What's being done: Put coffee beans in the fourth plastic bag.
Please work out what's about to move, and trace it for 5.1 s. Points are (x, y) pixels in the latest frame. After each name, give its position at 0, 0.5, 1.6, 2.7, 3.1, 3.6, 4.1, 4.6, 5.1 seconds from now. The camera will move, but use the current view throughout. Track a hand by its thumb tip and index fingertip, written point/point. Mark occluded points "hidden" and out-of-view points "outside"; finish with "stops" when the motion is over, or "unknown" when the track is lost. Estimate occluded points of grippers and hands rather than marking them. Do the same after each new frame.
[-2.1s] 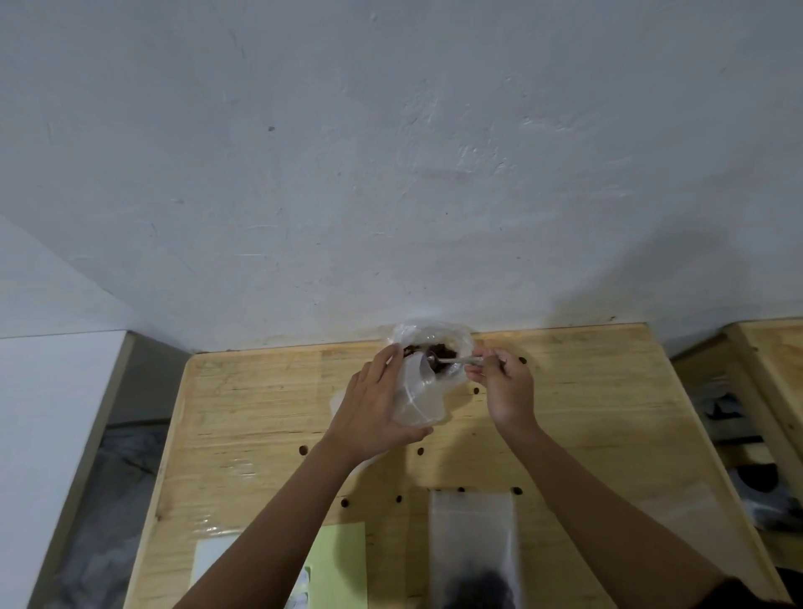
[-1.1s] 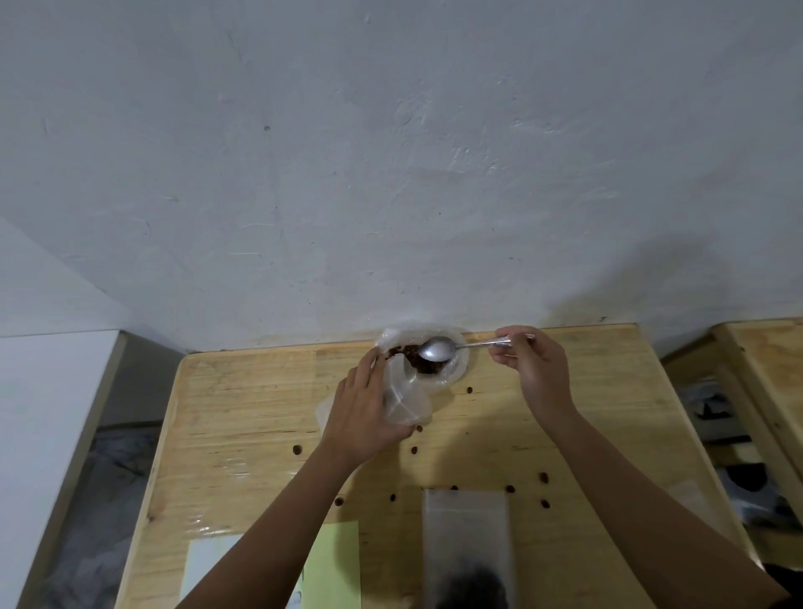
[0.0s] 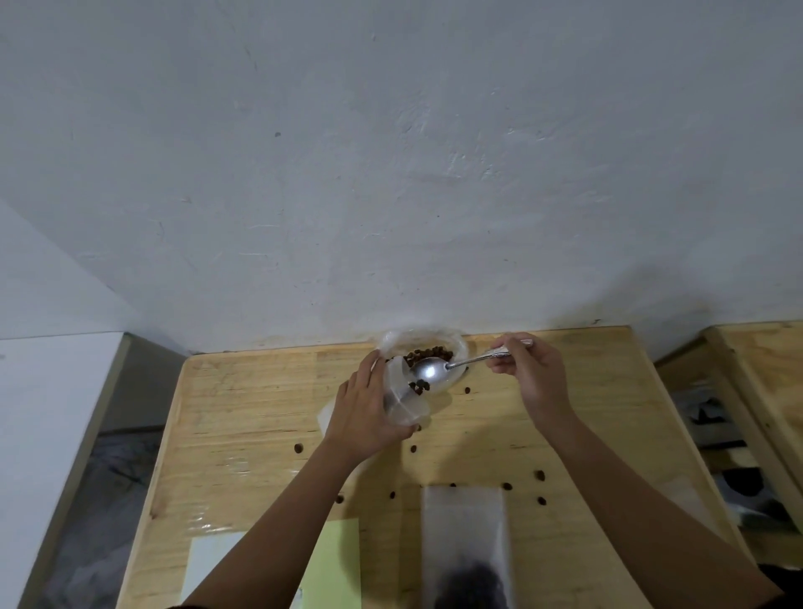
metal spoon: (470, 359) (442, 369) hidden hidden hidden hidden hidden (439, 367) (439, 367)
frosted zip pouch: (381, 409) (376, 403) (474, 488) (471, 499) (473, 503) (462, 495) (481, 502) (476, 563) (469, 573)
left hand: (425, 423)/(385, 349) (409, 423)/(372, 350) (451, 457)/(416, 383) (461, 430)/(464, 409) (442, 419)/(462, 391) (452, 425)/(458, 403) (465, 457)/(447, 398) (457, 522)/(432, 465) (444, 536)/(419, 481)
right hand: (506, 338)/(493, 347) (470, 368)/(458, 369) (501, 421)/(496, 416) (471, 431)/(494, 414) (506, 428)/(507, 405) (500, 429)/(497, 408) (532, 427)/(535, 412) (499, 537)/(516, 512) (489, 557)/(496, 524)

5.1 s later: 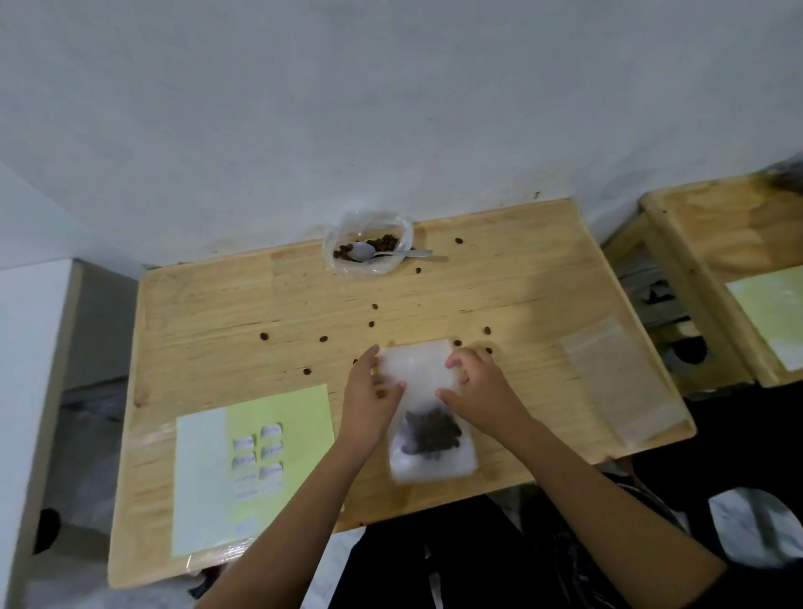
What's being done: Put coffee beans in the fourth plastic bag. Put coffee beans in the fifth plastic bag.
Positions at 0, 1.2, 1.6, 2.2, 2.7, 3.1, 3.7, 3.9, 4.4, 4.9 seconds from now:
frosted zip pouch: (621, 380) (678, 356) (690, 344) (556, 279) (335, 319) (273, 313) (232, 258) (249, 278) (235, 248) (279, 237)
left hand: (400, 382)/(376, 344) (591, 382)/(570, 328) (596, 357)/(568, 311) (458, 270)/(472, 244) (373, 257)/(361, 209) (356, 244)/(344, 198) (360, 238)/(349, 191) (337, 236)/(356, 218) (333, 233)/(346, 237) (322, 243)/(339, 239)
right hand: (438, 389)/(445, 365) (623, 360)/(633, 350) (636, 334)/(623, 334) (485, 253)/(497, 245) (342, 210)/(352, 207) (335, 199)/(333, 200) (346, 213)/(341, 189) (350, 221)/(339, 192) (331, 206)/(318, 197) (354, 210)/(344, 200)

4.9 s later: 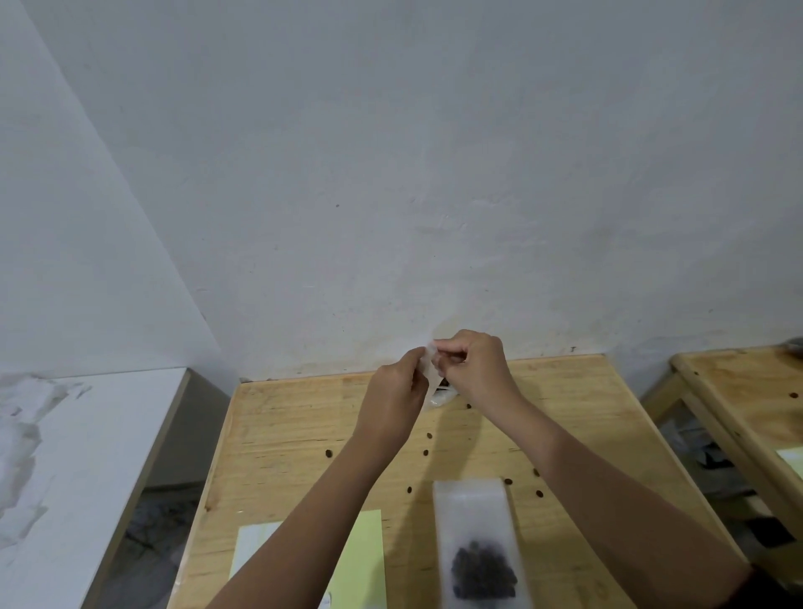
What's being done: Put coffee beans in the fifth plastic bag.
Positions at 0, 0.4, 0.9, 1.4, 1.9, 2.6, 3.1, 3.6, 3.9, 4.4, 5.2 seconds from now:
frosted zip pouch: (435, 375) (439, 374) (436, 374) (433, 389) (431, 403) (447, 407) (442, 401) (436, 391) (401, 406) (390, 421) (393, 426)
left hand: (410, 375)/(425, 375) (426, 358)/(435, 349) (416, 368)/(429, 348) (412, 381)/(426, 358) (420, 395)/(432, 376) (468, 449)/(443, 354) (475, 436)/(441, 364) (451, 412)/(440, 362) (430, 415)/(415, 356) (429, 414)/(410, 364) (430, 409)/(409, 365)
right hand: (437, 353)/(429, 345) (437, 343)/(435, 348) (429, 347)/(425, 356) (430, 367)/(424, 376) (451, 386)/(450, 394) (465, 379)/(456, 386) (437, 412)/(453, 398) (428, 402)/(435, 384) (457, 358)/(454, 362) (462, 378)/(465, 379) (464, 368)/(461, 366)

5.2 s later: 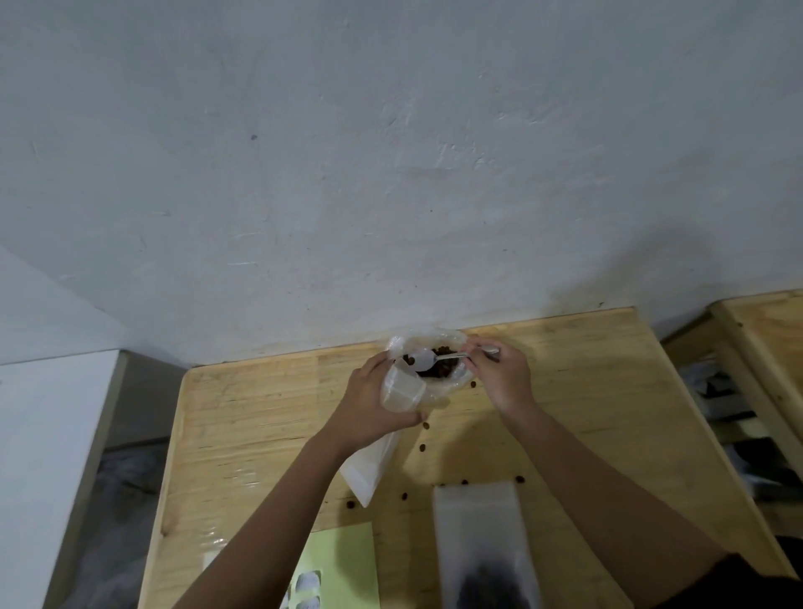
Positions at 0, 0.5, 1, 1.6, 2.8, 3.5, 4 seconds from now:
metal spoon: (457, 355) (472, 344) (451, 336) (457, 362) (482, 350) (485, 358) (487, 351)
left hand: (427, 412)/(398, 348) (429, 416)/(395, 355) (416, 406)/(386, 359) (437, 422)/(409, 351) (439, 418)/(404, 343) stops
right hand: (469, 348)/(465, 344) (485, 347)/(479, 333) (462, 340)/(454, 326) (472, 358)/(468, 353) (497, 343)/(489, 336) (510, 351)/(507, 349) (516, 332)/(501, 335)

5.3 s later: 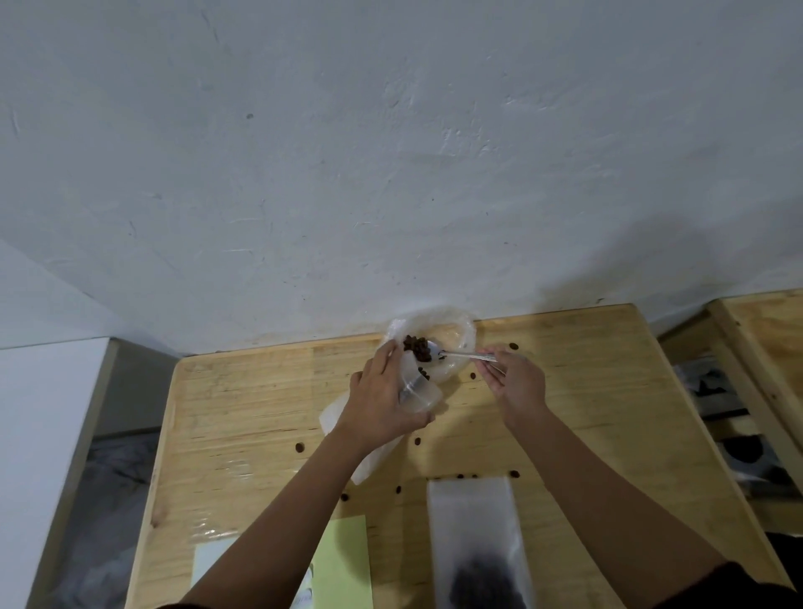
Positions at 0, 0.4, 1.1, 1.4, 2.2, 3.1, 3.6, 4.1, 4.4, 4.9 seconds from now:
metal spoon: (462, 355) (480, 347) (477, 320) (464, 331) (463, 323) (458, 358) (470, 354) (477, 342) (481, 346) (463, 358)
frosted zip pouch: (380, 418) (379, 420) (384, 431) (380, 431) (387, 439) (389, 420) (382, 422) (381, 420) (383, 418) (385, 414)
left hand: (437, 412)/(399, 337) (435, 405)/(389, 336) (435, 408)/(387, 345) (433, 407)/(380, 349) (440, 413)/(395, 360) (443, 417)/(422, 343) (437, 405)/(398, 337) (436, 401)/(392, 338) (441, 404)/(399, 334) (441, 414)/(418, 339)
right hand: (493, 352)/(484, 351) (509, 333)/(500, 331) (490, 322)/(482, 308) (473, 331)/(461, 320) (480, 333)/(465, 321) (476, 358)/(469, 353) (503, 349)/(496, 346) (508, 327)/(497, 329) (501, 340)/(488, 336) (482, 357)/(474, 353)

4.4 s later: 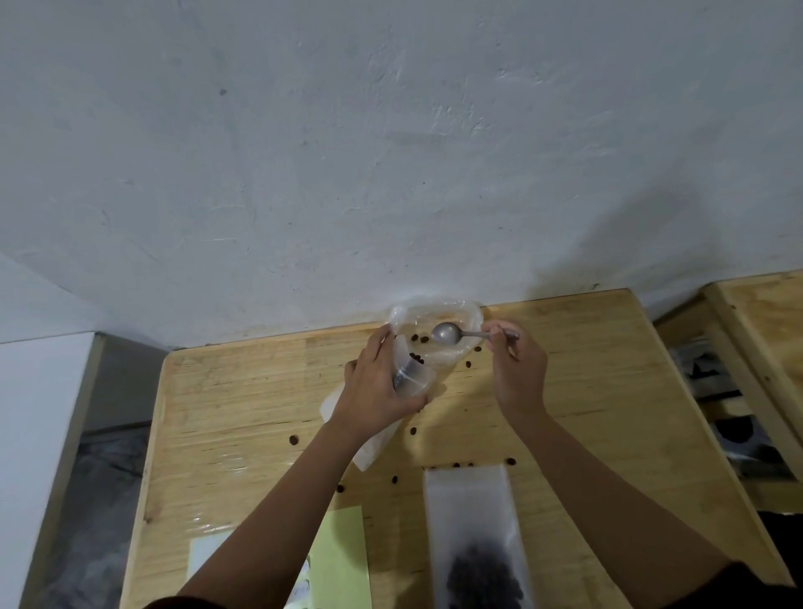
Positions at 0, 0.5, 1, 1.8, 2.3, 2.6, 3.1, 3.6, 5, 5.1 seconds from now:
metal spoon: (477, 334) (458, 346) (453, 344) (501, 323) (545, 343) (518, 342) (504, 349) (507, 364) (540, 472) (540, 472)
frosted zip pouch: (378, 409) (380, 405) (369, 406) (377, 409) (386, 418) (384, 421) (383, 422) (374, 417) (382, 365) (376, 364)
left hand: (436, 394)/(393, 324) (436, 404)/(412, 328) (426, 395)/(388, 320) (428, 377)/(377, 328) (434, 384)/(373, 331) (427, 388)/(369, 333) (426, 392)/(368, 334) (418, 384)/(348, 326) (358, 294)/(342, 261) (353, 290)/(335, 257)
right hand: (497, 328)/(484, 324) (477, 345)/(470, 341) (480, 342)/(472, 337) (533, 312)/(523, 312) (567, 345)/(566, 333) (528, 365)/(524, 348) (518, 382)/(507, 366) (509, 360)/(502, 341) (437, 288)/(461, 259) (428, 286)/(449, 254)

